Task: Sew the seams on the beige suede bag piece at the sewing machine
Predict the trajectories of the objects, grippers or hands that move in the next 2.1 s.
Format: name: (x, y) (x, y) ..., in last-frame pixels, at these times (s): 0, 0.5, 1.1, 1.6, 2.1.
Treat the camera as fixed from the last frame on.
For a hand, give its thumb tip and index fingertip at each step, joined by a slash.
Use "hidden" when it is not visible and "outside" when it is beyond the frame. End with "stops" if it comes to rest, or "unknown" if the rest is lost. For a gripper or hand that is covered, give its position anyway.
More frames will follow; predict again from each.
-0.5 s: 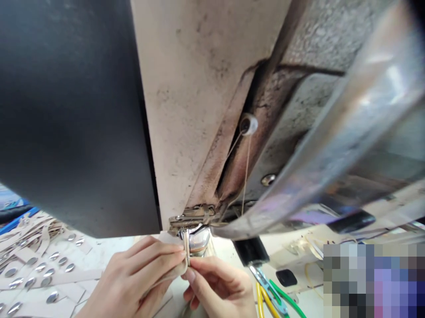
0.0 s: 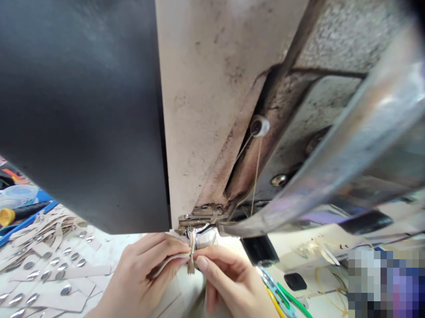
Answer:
beige suede bag piece: (186, 281) (190, 281) (191, 277) (193, 276) (191, 271)
left hand: (183, 250)/(190, 254) (176, 251)/(190, 256) (182, 252)/(187, 246) unknown
right hand: (195, 257)/(187, 264) (189, 255)/(193, 263) (202, 255)/(187, 249) (205, 268)/(191, 256) (208, 253)/(198, 245)

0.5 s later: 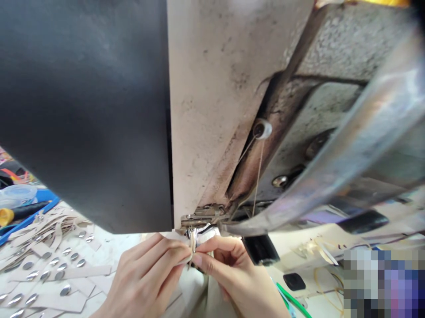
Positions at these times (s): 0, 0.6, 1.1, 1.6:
beige suede bag piece: (191, 281) (192, 277) (195, 276) (193, 270)
left hand: (178, 250)/(192, 256) (183, 252)/(188, 246) unknown
right hand: (191, 254)/(194, 263) (204, 255)/(189, 249) (207, 268)/(192, 256) (209, 253)/(199, 245)

